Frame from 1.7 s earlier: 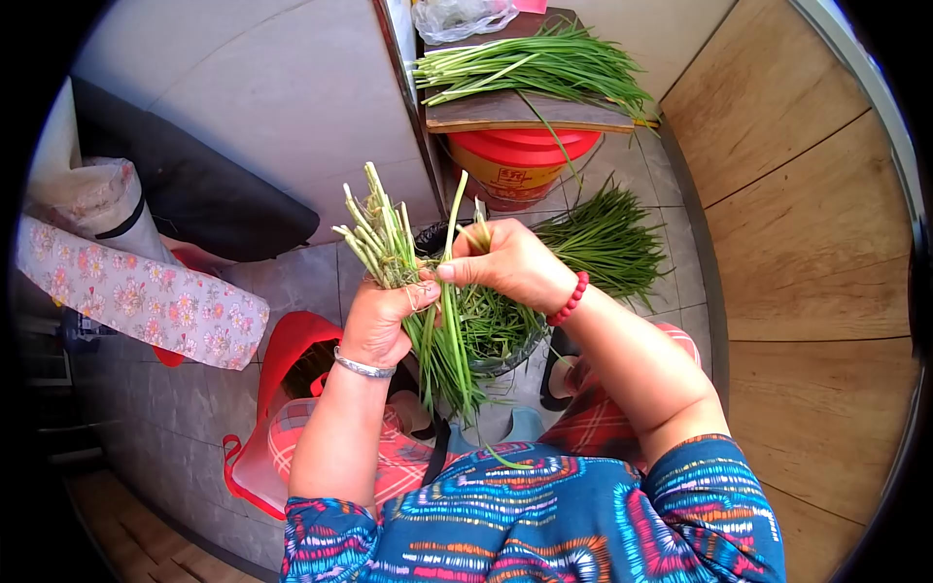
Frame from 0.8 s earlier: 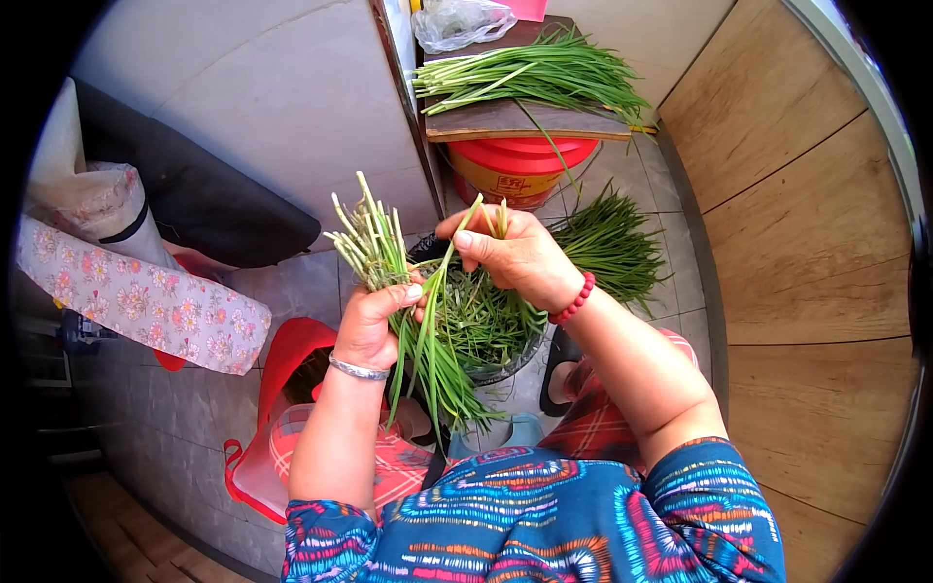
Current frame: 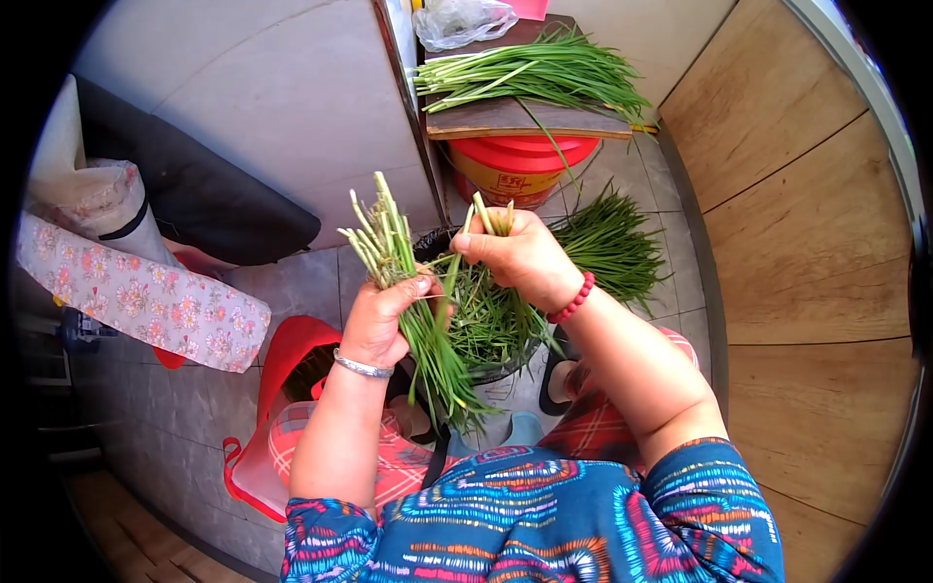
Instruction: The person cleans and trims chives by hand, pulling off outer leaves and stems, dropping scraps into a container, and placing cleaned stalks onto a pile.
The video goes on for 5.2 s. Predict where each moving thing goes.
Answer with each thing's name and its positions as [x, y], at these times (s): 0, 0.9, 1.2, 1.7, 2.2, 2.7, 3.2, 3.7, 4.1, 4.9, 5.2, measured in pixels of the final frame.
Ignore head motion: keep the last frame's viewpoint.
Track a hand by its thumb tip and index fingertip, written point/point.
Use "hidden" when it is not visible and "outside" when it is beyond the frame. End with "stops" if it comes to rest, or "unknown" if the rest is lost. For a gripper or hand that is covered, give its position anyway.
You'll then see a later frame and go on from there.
large bunch of untrimmed chives: [408, 296] [331, 286] [393, 294] [410, 298] [379, 294] [412, 297] [397, 298] [411, 299] [428, 304] [310, 292] [399, 299]
small bunch of cleaned chives: [507, 259] [515, 248] [509, 251] [500, 264] [543, 224] [495, 264] [519, 240] [495, 256] [490, 264] [567, 213] [522, 240]
left hand: [425, 278]/[427, 270] [324, 243]/[331, 247] [408, 270]/[413, 270] [432, 290]/[430, 278] [400, 275]/[397, 264] [439, 286]/[436, 283] [417, 279]/[424, 284] [433, 283]/[438, 284] [448, 289]/[452, 288] [326, 256]/[326, 258] [429, 290]/[428, 274]
right hand: [459, 240]/[468, 252] [471, 223]/[494, 235] [462, 229]/[480, 246] [452, 262]/[461, 265] [497, 201]/[498, 210] [446, 259]/[459, 258] [497, 218]/[490, 228] [464, 234]/[465, 250] [445, 252]/[448, 255] [536, 175]/[540, 182] [480, 209]/[487, 218]

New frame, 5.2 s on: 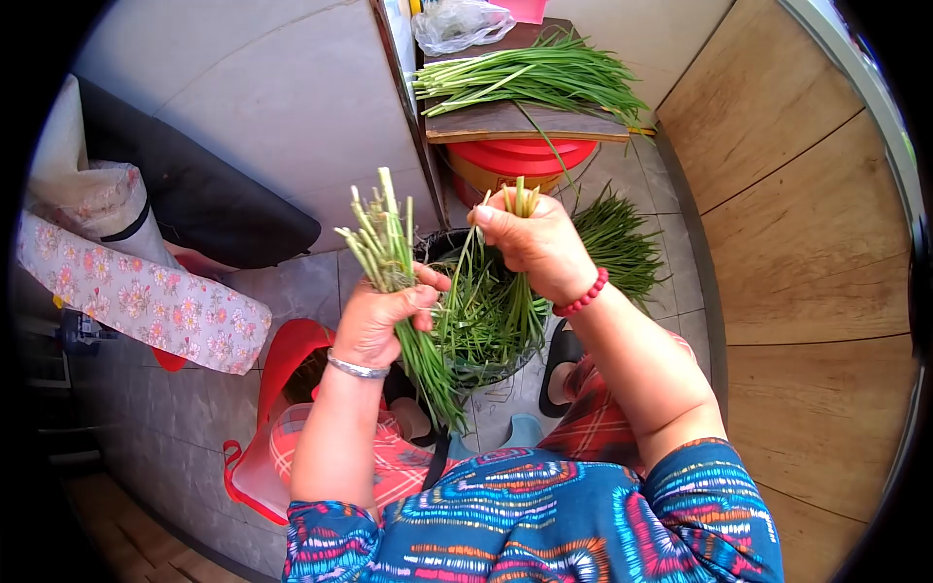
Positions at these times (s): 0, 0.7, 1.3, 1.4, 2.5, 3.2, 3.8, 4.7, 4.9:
small bunch of cleaned chives: [520, 242] [528, 242] [489, 275] [488, 275] [492, 275] [493, 275] [558, 219] [511, 255] [495, 272]
left hand: [429, 291]/[428, 276] [412, 279]/[406, 275] [435, 288]/[429, 280] [436, 288]/[432, 280] [434, 289]/[427, 288] [429, 289]/[431, 285] [418, 291]/[419, 289] [428, 293]/[421, 283] [435, 294]/[427, 286]
right hand: [479, 211]/[485, 220] [487, 214]/[492, 217] [436, 273]/[443, 266] [436, 274]/[446, 271] [441, 268]/[450, 267] [458, 263]/[463, 259] [546, 181]/[540, 198] [463, 237]/[467, 234] [446, 267]/[453, 266]

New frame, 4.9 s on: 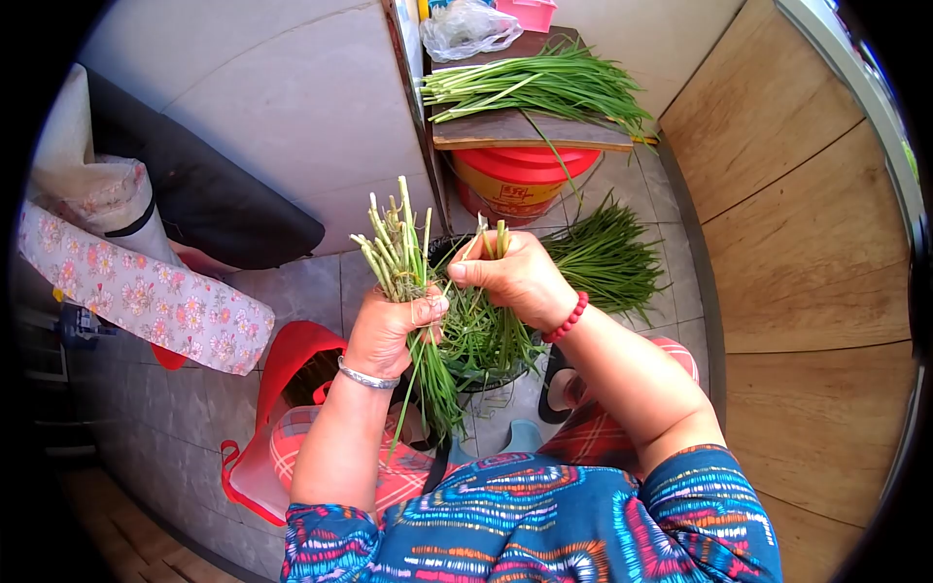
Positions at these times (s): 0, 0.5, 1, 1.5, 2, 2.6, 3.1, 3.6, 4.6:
large bunch of untrimmed chives: [411, 309] [408, 307] [407, 307] [402, 305] [401, 306] [413, 308] [432, 313] [362, 294] [405, 304]
small bunch of cleaned chives: [501, 278] [514, 265] [517, 260] [519, 264] [529, 254] [503, 277] [501, 269] [551, 236] [500, 275]
left hand: [441, 299]/[433, 291] [439, 300]/[429, 288] [436, 302]/[429, 288] [430, 297]/[425, 290] [431, 299]/[427, 294] [439, 296]/[437, 294] [456, 299]/[462, 300] [390, 273]/[384, 271] [431, 293]/[424, 280]
right hand: [453, 273]/[459, 271] [467, 248]/[475, 246] [480, 230]/[484, 232] [470, 248]/[477, 250] [490, 220]/[495, 235] [465, 252]/[466, 268] [455, 245]/[461, 252] [517, 194]/[529, 215] [456, 280]/[463, 281]

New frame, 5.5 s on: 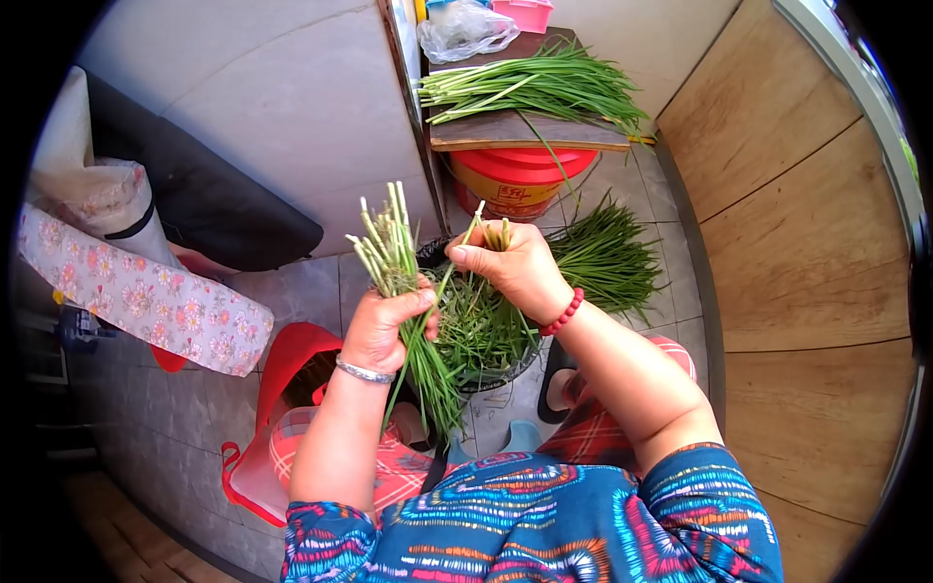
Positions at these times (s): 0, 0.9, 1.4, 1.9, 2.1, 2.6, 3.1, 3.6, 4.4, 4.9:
small bunch of cleaned chives: [501, 271] [500, 278] [489, 284] [501, 275] [535, 246] [515, 262] [510, 265] [500, 275] [522, 256] [504, 273]
left hand: [428, 294]/[425, 283] [427, 290]/[429, 295] [435, 290]/[435, 292] [423, 287]/[425, 294] [413, 285]/[415, 292] [419, 286]/[418, 293] [435, 290]/[431, 304] [438, 294]/[441, 301] [415, 284]/[413, 293] [443, 296]/[436, 295]
right hand: [452, 254]/[452, 250] [456, 266]/[461, 268] [445, 280]/[452, 284] [465, 258]/[472, 264] [515, 211]/[514, 232] [464, 242]/[472, 229] [472, 244]/[468, 239] [460, 262]/[467, 267] [478, 239]/[473, 229] [458, 254]/[463, 258]

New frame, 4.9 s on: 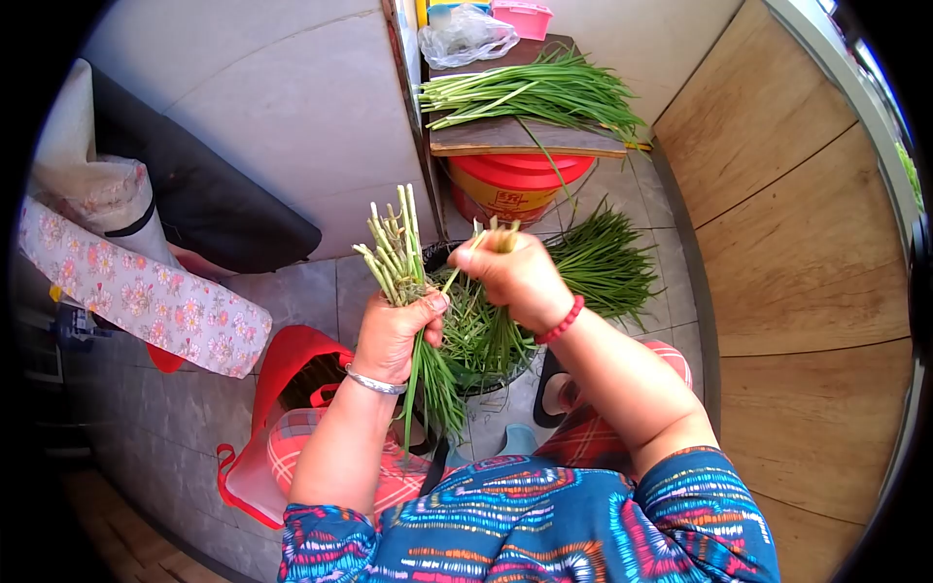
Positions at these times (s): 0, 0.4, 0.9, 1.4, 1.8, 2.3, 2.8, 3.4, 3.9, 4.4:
large bunch of untrimmed chives: [411, 310] [406, 311] [403, 312] [390, 304] [387, 302] [393, 308] [401, 305] [425, 311] [390, 294] [383, 298]
small bunch of cleaned chives: [503, 277] [494, 286] [496, 287] [510, 274] [611, 205] [560, 35] [496, 74] hidden hidden hidden
left hand: [442, 299]/[436, 299] [441, 295]/[428, 294] [440, 296]/[427, 291] [425, 285]/[411, 283] [416, 281]/[410, 283] [426, 293]/[415, 296] [432, 297]/[423, 300] [441, 304]/[447, 291] [404, 271]/[410, 271] [414, 287]/[409, 286]
right hand: [458, 258]/[463, 262] [446, 278]/[457, 277] [456, 274]/[462, 284] [469, 244]/[474, 259] [625, 139]/[596, 155] [489, 25]/[514, 25] [430, 86]/[446, 78] [453, 255]/[453, 238] [478, 225]/[479, 233] [481, 220]/[468, 230]

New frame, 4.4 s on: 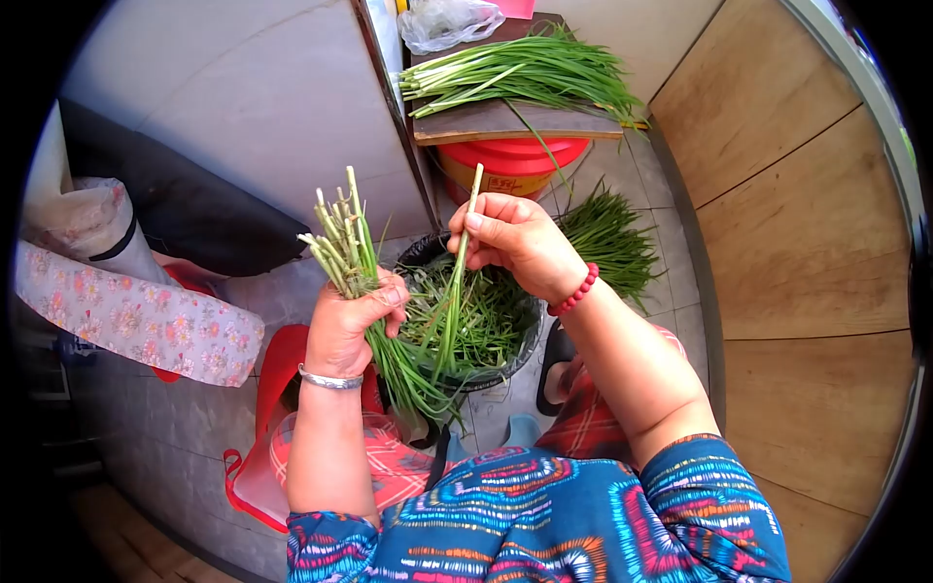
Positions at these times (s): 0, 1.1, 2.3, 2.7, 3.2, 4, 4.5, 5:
large bunch of untrimmed chives: [367, 303] [382, 301] [340, 299] [386, 305] [376, 307] [400, 312] [397, 313] [372, 308]
single chive stalk: [458, 274] [403, 277] [371, 271] [417, 282] [413, 285] [433, 289] [428, 290] [477, 278]
left hand: [399, 290]/[395, 289] [391, 277]/[389, 270] [351, 270]/[355, 265] [413, 295]/[412, 286] [408, 297]/[399, 288] [429, 301]/[425, 294] [417, 300]/[421, 295] [385, 287]/[394, 288]
right hand: [467, 215]/[454, 226] [781, 475]/outside [473, 307]/[481, 299] [422, 289]/[428, 282] [472, 219]/[473, 232] [430, 269]/[437, 266] [437, 265]/[440, 277] [460, 260]/[495, 263]

